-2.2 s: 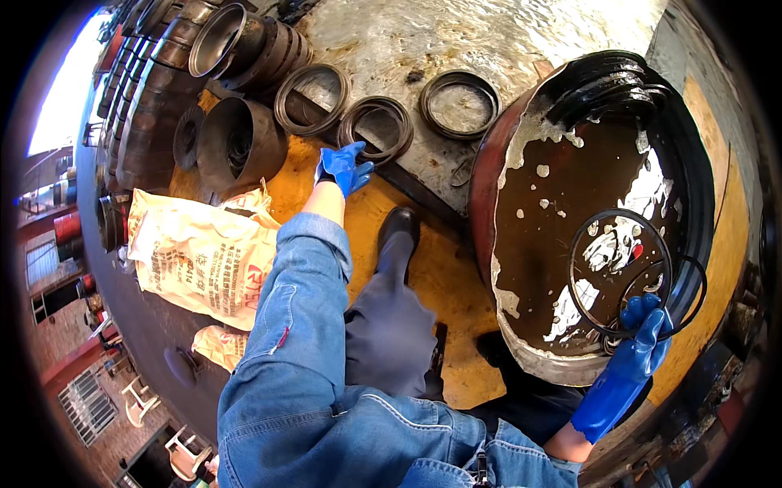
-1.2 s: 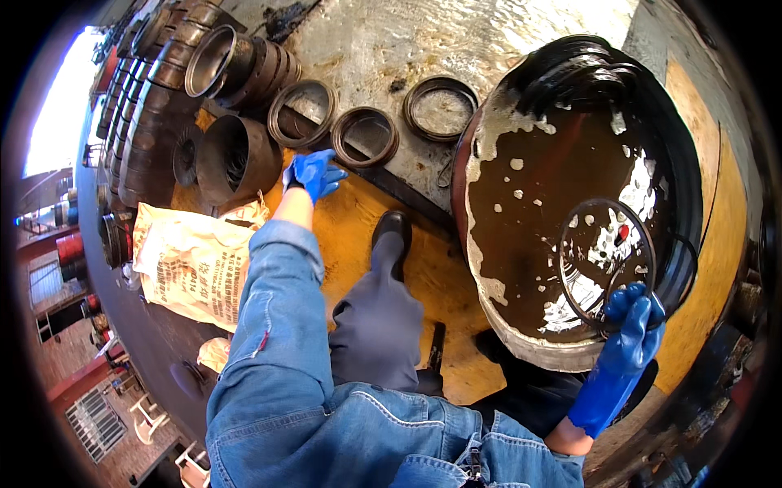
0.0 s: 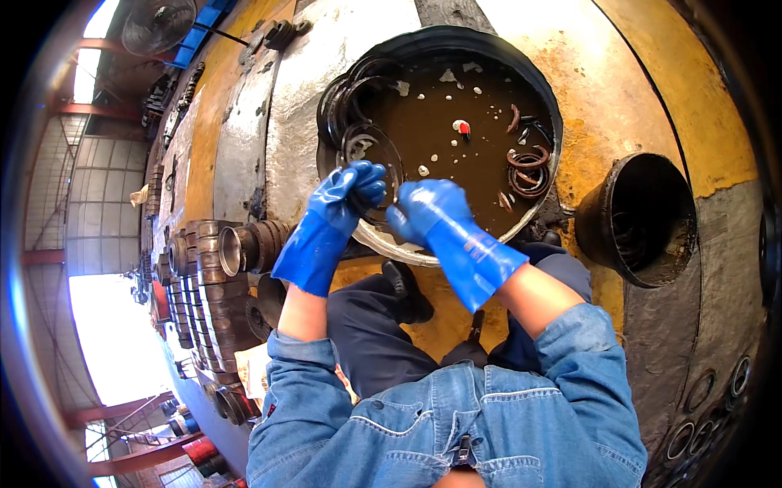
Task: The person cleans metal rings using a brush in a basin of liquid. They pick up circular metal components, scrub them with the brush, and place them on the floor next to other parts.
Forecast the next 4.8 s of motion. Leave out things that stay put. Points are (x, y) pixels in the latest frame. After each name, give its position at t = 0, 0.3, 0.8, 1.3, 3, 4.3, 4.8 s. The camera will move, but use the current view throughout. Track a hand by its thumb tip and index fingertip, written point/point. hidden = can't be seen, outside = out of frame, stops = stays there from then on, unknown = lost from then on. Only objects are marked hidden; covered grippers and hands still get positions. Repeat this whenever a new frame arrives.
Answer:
bunch of large thin metal rings: (370, 168) (346, 173) (354, 163) (343, 166) (319, 185) (344, 188) (344, 188)
left hand: (348, 170)/(366, 161) (297, 172)/(307, 158) (315, 180)/(328, 165) (338, 177)/(364, 167) (355, 183)/(352, 179) (383, 192)/(386, 191) (299, 205)/(302, 211)
right hand: (397, 211)/(411, 205) (426, 158)/(427, 174) (425, 145)/(413, 155) (434, 139)/(427, 141) (457, 161)/(457, 162) (456, 169)/(459, 172) (426, 196)/(431, 187)

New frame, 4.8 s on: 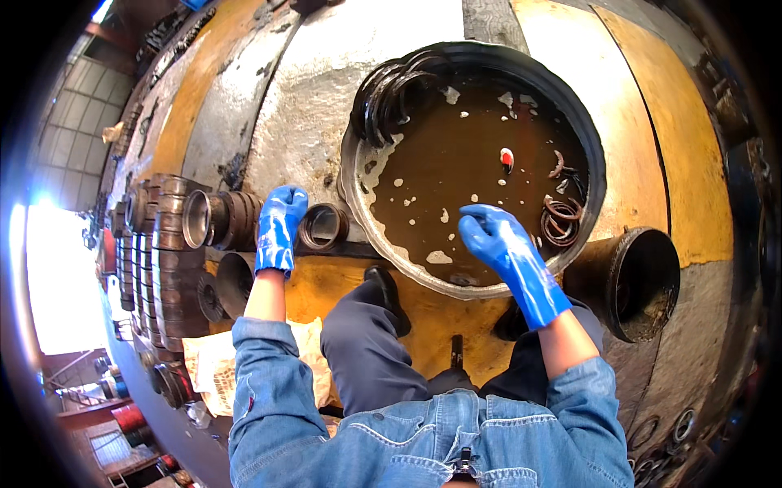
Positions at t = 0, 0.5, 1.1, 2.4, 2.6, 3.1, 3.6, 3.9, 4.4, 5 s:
bunch of dark oily metal rings: (380, 104) (380, 104) (375, 97) (452, 200) (450, 204) (434, 206) (440, 213) (436, 207) stops
brush with red-tipped black handle: (507, 163) (507, 163) (507, 163) (507, 163) (507, 163) (498, 163) (475, 185) (448, 196) (497, 174) (506, 186)
left hand: (301, 192)/(301, 199) (391, 114)/(378, 101) (394, 80)/(386, 79) (443, 170)/(453, 178) (432, 183)/(442, 191) (420, 193)/(422, 191) (432, 209)/(441, 201) (424, 211)/(434, 204) (428, 208)/(434, 190) (426, 205)/(432, 192)
right hand: (465, 223)/(465, 213) (462, 230)/(465, 218) (460, 229)/(465, 225) (506, 201)/(513, 202) (507, 191)/(524, 186) (490, 186)/(501, 175) (501, 167)/(497, 158) (442, 195)/(436, 186) (498, 171)/(492, 178) (499, 169)/(501, 178)

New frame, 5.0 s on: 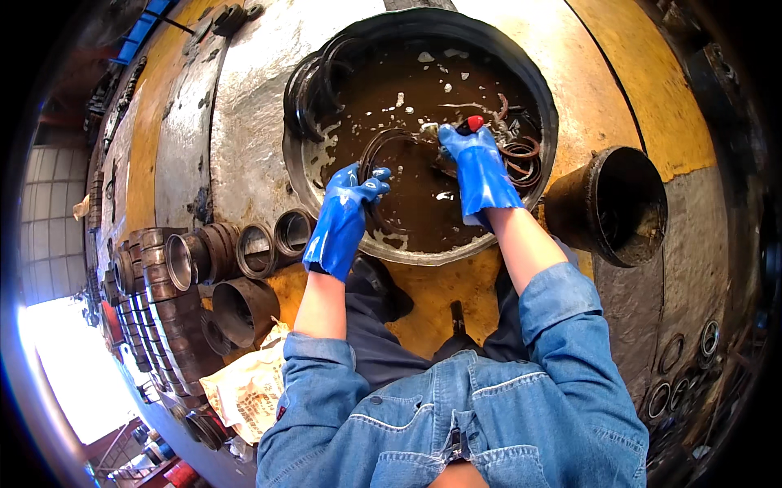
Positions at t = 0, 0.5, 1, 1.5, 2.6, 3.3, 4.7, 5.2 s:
bunch of dark oily metal rings: (392, 178) (396, 172) (385, 182) (380, 179) (393, 179) (389, 168) (398, 162) (400, 127)
brush with red-tipped black handle: (455, 140) (441, 127) (408, 135) (403, 239) (414, 177) (403, 188) (415, 182) (464, 147)
left hand: (379, 181)/(382, 167) (384, 184)/(389, 168) (342, 146)/(371, 157) (341, 145)/(369, 157) (374, 158)/(386, 160) (357, 156)/(370, 156) (376, 152)/(388, 154) (410, 143)/(413, 132)
right hand: (444, 126)/(451, 134) (426, 125)/(428, 131) (401, 140)/(401, 143) (399, 234)/(387, 230) (422, 174)/(411, 162) (399, 188)/(400, 193) (405, 188)/(401, 190) (459, 144)/(465, 144)

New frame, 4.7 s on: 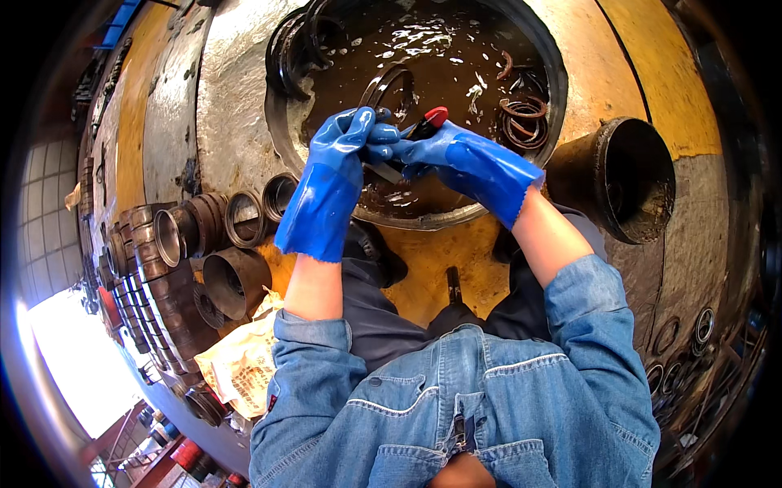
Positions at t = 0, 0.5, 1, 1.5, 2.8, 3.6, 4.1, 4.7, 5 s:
bunch of dark oily metal rings: (387, 120) (389, 83) (379, 138) (375, 140) (369, 140) (391, 121) (372, 126) (396, 119) (403, 94)
brush with red-tipped black handle: (407, 142) (459, 105) (416, 99) (439, 81) (377, 152) (405, 145) (395, 123) (418, 126) (455, 105)
left hand: (362, 109)/(376, 112) (400, 100)/(404, 89) (358, 135)/(367, 126) (370, 145)/(371, 124) (316, 110)/(357, 121) (364, 112)/(369, 110) (347, 118)/(360, 115) (367, 101)/(383, 103) (401, 116)/(404, 104)
right hand: (395, 148)/(391, 150) (454, 102)/(461, 103) (398, 100)/(397, 108) (422, 81)/(427, 93) (369, 158)/(364, 149) (392, 153)/(404, 156) (398, 110)/(397, 99) (407, 132)/(418, 142) (446, 109)/(461, 109)

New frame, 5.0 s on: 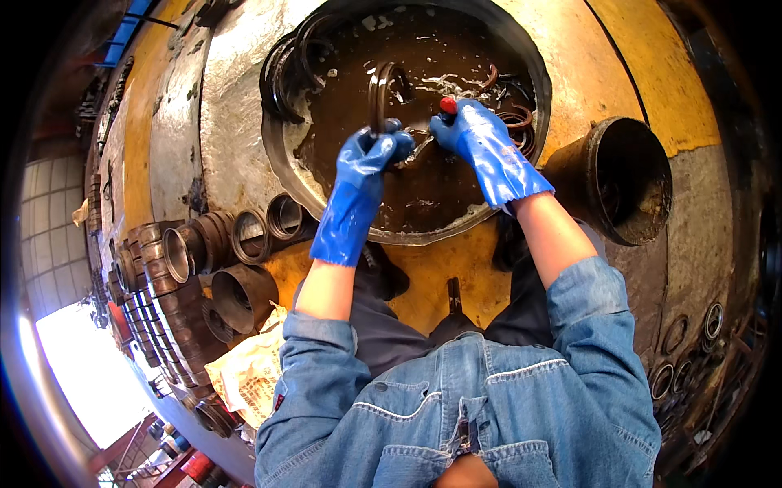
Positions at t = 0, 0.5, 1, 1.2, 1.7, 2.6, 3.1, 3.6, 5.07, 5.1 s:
bunch of dark oily metal rings: (389, 113) (363, 161) (364, 167) (361, 168) (366, 158) (364, 167) (385, 162) (412, 117) (367, 165) (366, 165)
brush with red-tipped black handle: (441, 120) (397, 113) (407, 90) (368, 135) (426, 109) (374, 122) (434, 102) (465, 90) (425, 109) (424, 108)
left hand: (387, 135)/(390, 123) (339, 152)/(348, 146) (348, 166)/(353, 154) (352, 171)/(360, 154) (341, 158)/(350, 149) (307, 141)/(360, 141) (360, 137)/(382, 150) (393, 146)/(404, 143) (345, 160)/(351, 153) (344, 159)/(351, 151)
right hand: (432, 125)/(447, 124) (379, 111)/(379, 123) (383, 103)/(381, 114) (353, 122)/(361, 130) (413, 106)/(426, 112) (352, 140)/(360, 142) (423, 101)/(431, 110) (455, 85)/(464, 96) (414, 110)/(421, 115) (413, 114)/(423, 116)

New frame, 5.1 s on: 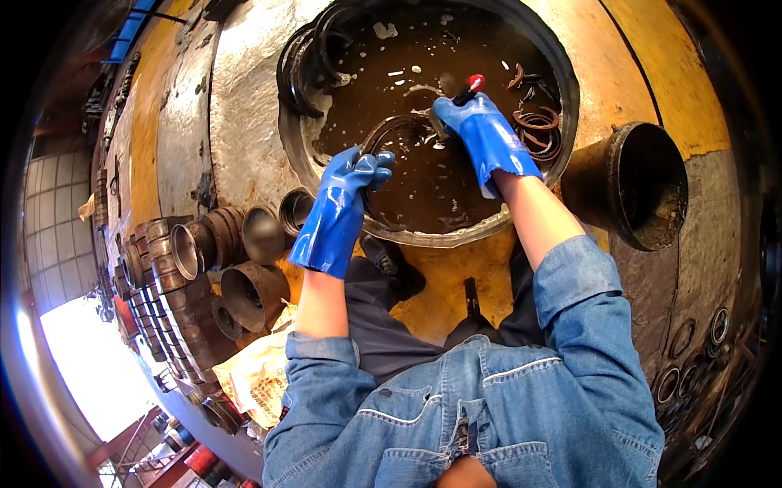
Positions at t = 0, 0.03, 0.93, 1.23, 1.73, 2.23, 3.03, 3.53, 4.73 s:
bunch of dark oily metal rings: (393, 161) (393, 161) (380, 164) (384, 159) (407, 131) (386, 162) (394, 155) (404, 145) (400, 148)
brush with red-tipped black handle: (453, 106) (452, 104) (388, 136) (442, 104) (483, 88) (424, 105) (443, 94) (425, 119) (428, 123)
left hand: (371, 155)/(376, 148) (370, 154)/(376, 146) (323, 129)/(369, 131) (343, 127)/(376, 136) (404, 137)/(412, 133) (378, 155)/(381, 147) (378, 163)/(380, 151) (382, 127)/(396, 128) (389, 138)/(399, 136)
right hand: (443, 106)/(448, 112) (441, 110)/(450, 113) (377, 143)/(385, 141) (435, 103)/(434, 118) (477, 83)/(484, 99) (406, 111)/(411, 120) (422, 102)/(428, 120) (430, 129)/(434, 120) (435, 128)/(448, 128)

